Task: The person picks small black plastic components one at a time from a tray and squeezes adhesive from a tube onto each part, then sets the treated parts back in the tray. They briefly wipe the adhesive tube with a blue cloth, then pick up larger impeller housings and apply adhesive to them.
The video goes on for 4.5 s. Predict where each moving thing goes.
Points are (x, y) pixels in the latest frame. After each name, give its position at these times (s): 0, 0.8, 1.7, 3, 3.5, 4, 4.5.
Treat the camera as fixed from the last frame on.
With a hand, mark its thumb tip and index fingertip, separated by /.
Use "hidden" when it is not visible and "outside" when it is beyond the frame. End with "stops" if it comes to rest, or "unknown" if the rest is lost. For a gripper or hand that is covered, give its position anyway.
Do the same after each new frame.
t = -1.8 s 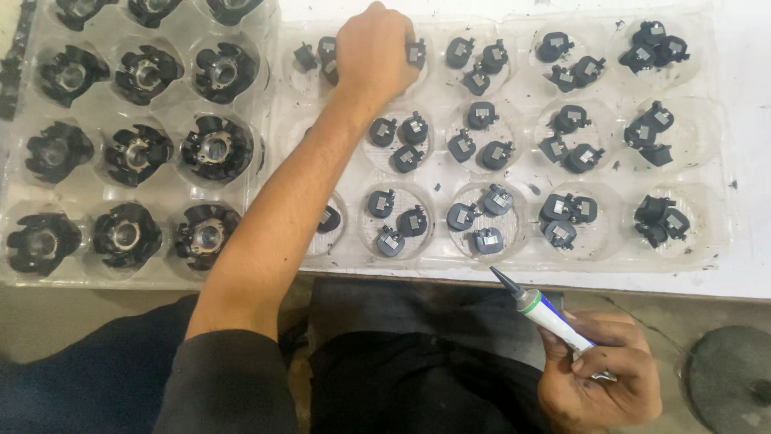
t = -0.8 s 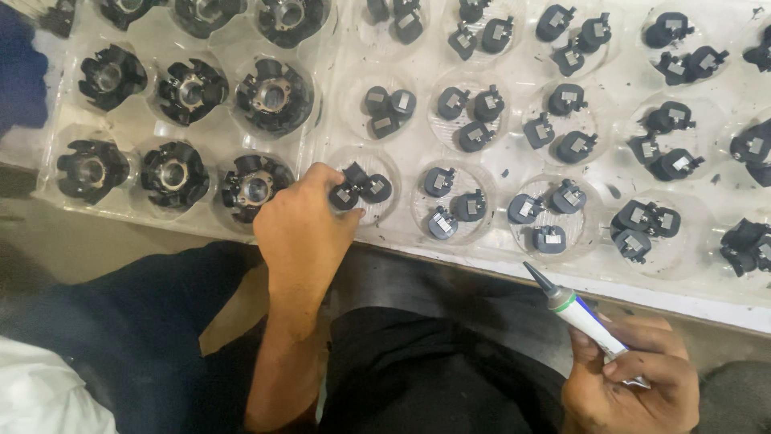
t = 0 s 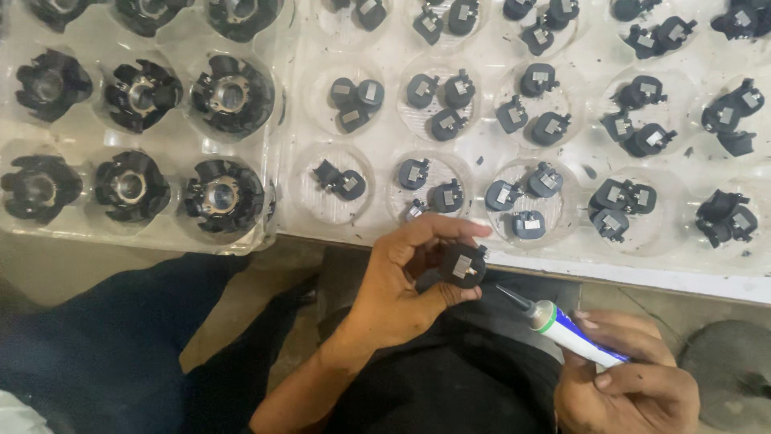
white and blue adhesive tube: (566, 333) (559, 336) (570, 334) (568, 334) (586, 323) (585, 317) (577, 315)
small black plastic component: (464, 265) (481, 271) (487, 269) (482, 286) (313, 206) (321, 204) (321, 207)
left hand: (477, 290)/(481, 235) (485, 292)/(490, 242) (494, 295)/(496, 240) (471, 304)/(491, 260) (327, 212)/(303, 193) (337, 212)/(302, 209) (344, 184)/(344, 171)
right hand: (568, 337)/(613, 366) (559, 346)/(600, 375) (571, 345)/(615, 375) (571, 343)/(619, 380) (577, 330)/(622, 368) (579, 326)/(617, 365) (569, 324)/(610, 359)

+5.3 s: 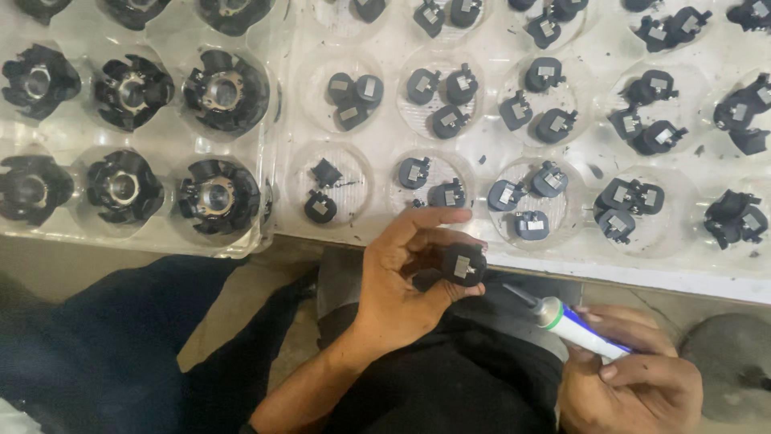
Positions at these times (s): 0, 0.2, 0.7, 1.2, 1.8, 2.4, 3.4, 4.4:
white and blue adhesive tube: (575, 330) (570, 331) (559, 336) (561, 337) (587, 346) (580, 335) (598, 331) (576, 319)
small black plastic component: (464, 265) (476, 267) (485, 268) (485, 267) (495, 276) (506, 284) (344, 198) (352, 192)
left hand: (473, 285)/(464, 230) (484, 284)/(481, 239) (484, 289)/(492, 238) (487, 290)/(492, 240) (500, 303)/(506, 252) (493, 302)/(510, 260) (348, 217)/(342, 175) (338, 174)/(325, 148)
right hand: (572, 329)/(614, 367) (572, 332)/(617, 368) (561, 345)/(600, 378) (563, 349)/(601, 381) (578, 346)/(627, 378) (574, 344)/(624, 376) (586, 339)/(641, 371) (570, 326)/(611, 359)

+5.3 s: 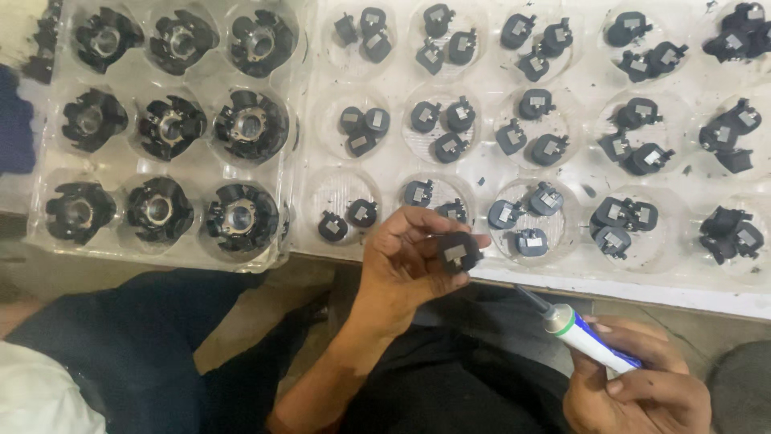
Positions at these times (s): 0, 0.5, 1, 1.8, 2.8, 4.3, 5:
white and blue adhesive tube: (582, 336) (563, 330) (562, 341) (564, 346) (576, 341) (584, 322) (584, 320)
small black plastic component: (458, 252) (481, 267) (489, 275) (486, 274) (504, 296) (331, 187) (331, 184)
left hand: (462, 275)/(447, 228) (482, 282)/(486, 243) (492, 294)/(495, 248) (491, 297)/(492, 250) (494, 319)/(511, 276) (317, 197)/(338, 168) (338, 124)/(353, 116)
right hand: (576, 359)/(624, 361) (561, 334)/(607, 369) (562, 352)/(599, 385) (568, 359)/(604, 393) (578, 355)/(619, 388) (576, 324)/(619, 363) (575, 325)/(619, 357)

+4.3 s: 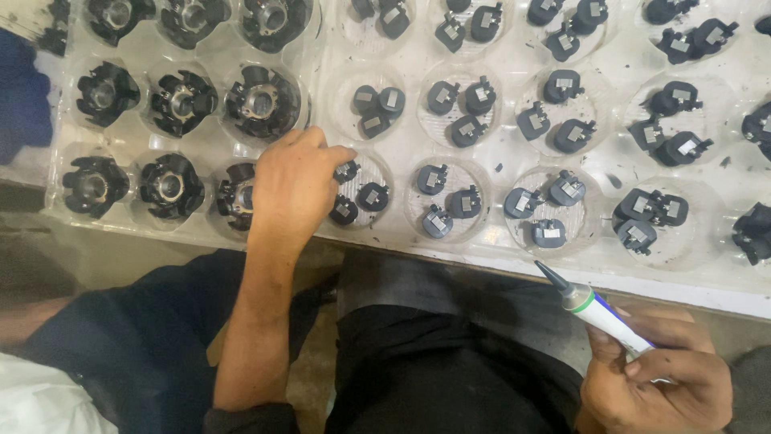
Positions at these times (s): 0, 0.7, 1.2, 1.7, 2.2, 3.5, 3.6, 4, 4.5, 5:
white and blue adhesive tube: (601, 318) (601, 316) (618, 321) (577, 335) (572, 333) (574, 336) (573, 330) (585, 336) (584, 332) (598, 335)
small black plastic component: (365, 99) (368, 99) (401, 156) (474, 257) (485, 264) (490, 262) (490, 263) (510, 287) (509, 282) (454, 254)
left hand: (331, 180)/(352, 151) (354, 105)/(370, 97) (411, 173)/(385, 131) (489, 277)/(480, 227) (486, 284)/(487, 237) (498, 291)/(498, 236) (502, 292)/(502, 238) (504, 306)/(522, 265) (492, 297)/(515, 265) (451, 270)/(448, 222)
right hand: (592, 320)/(636, 362) (592, 321)/(637, 355) (602, 331)/(646, 366) (576, 344)/(629, 369) (569, 343)/(619, 372) (577, 341)/(613, 381) (578, 338)/(618, 377) (583, 341)/(629, 376) (582, 340)/(625, 378) (597, 326)/(647, 372)

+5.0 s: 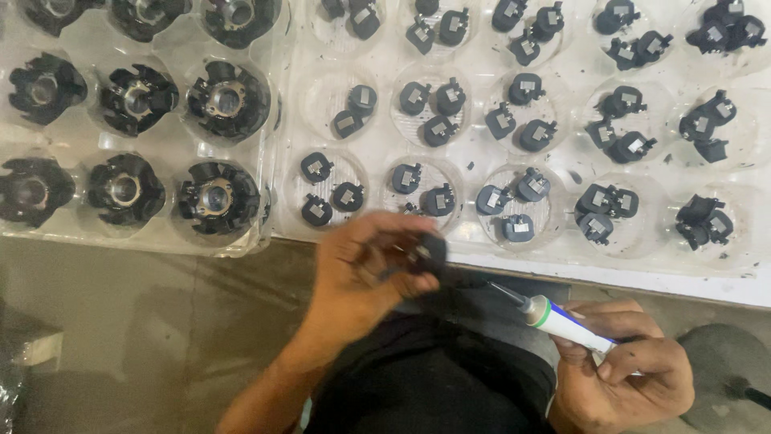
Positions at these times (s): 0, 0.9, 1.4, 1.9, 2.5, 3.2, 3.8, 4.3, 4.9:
white and blue adhesive tube: (563, 324) (553, 280) (559, 288) (547, 292) (315, 247) (296, 263) (310, 271) (308, 269) (321, 290)
small black plastic component: (428, 252) (310, 86) (311, 95) stops
blue cloth: outside outside outside outside (60, 220) (185, 252) (200, 249) (191, 260) (207, 255)
left hand: (424, 269)/(420, 222) (317, 89)/(319, 56) outside outside (130, 247)/(91, 232) (218, 306)/(198, 261) (247, 289)/(235, 259) (247, 292)/(229, 277) (241, 294)/(241, 273)
right hand: (561, 316)/(607, 356) (562, 294)/(593, 307) (563, 286)/(563, 288) (559, 281)/(554, 286) (325, 257)/(354, 264) (288, 275)/(293, 249) (295, 285)/(301, 263) (337, 277)/(343, 238) (359, 308)/(364, 299)

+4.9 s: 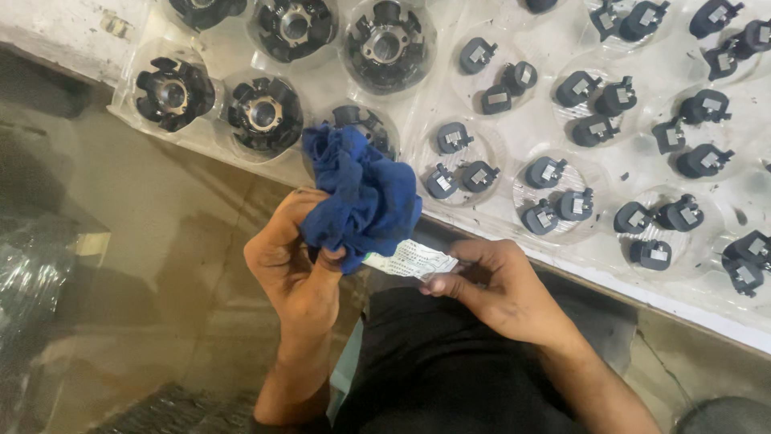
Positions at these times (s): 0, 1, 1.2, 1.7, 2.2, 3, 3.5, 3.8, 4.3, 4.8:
white and blue adhesive tube: (407, 259) (425, 272) (419, 278) (432, 282) (428, 279) (448, 282) (450, 290) (446, 294) (441, 294) (447, 309)
blue cloth: (360, 198) (393, 203) (390, 203) (404, 207) (412, 208) (432, 209) (440, 215) (439, 213) (436, 215) (455, 228)
left hand: (351, 244)/(343, 222) (381, 240)/(379, 223) (378, 243)/(375, 224) (403, 248)/(394, 228) (402, 242)/(397, 226) (420, 245)/(416, 232) (434, 255)/(426, 239) (426, 248)/(421, 233) (405, 251)/(404, 229) (427, 264)/(424, 242)
right hand: (432, 286)/(435, 278) (451, 271)/(455, 295) (434, 303)/(435, 302) (456, 282)/(448, 273) (446, 296)/(437, 285) (466, 276)/(460, 295) (441, 315)/(434, 309) (447, 308)/(434, 310) (458, 328)/(437, 317) (457, 343)/(445, 351)

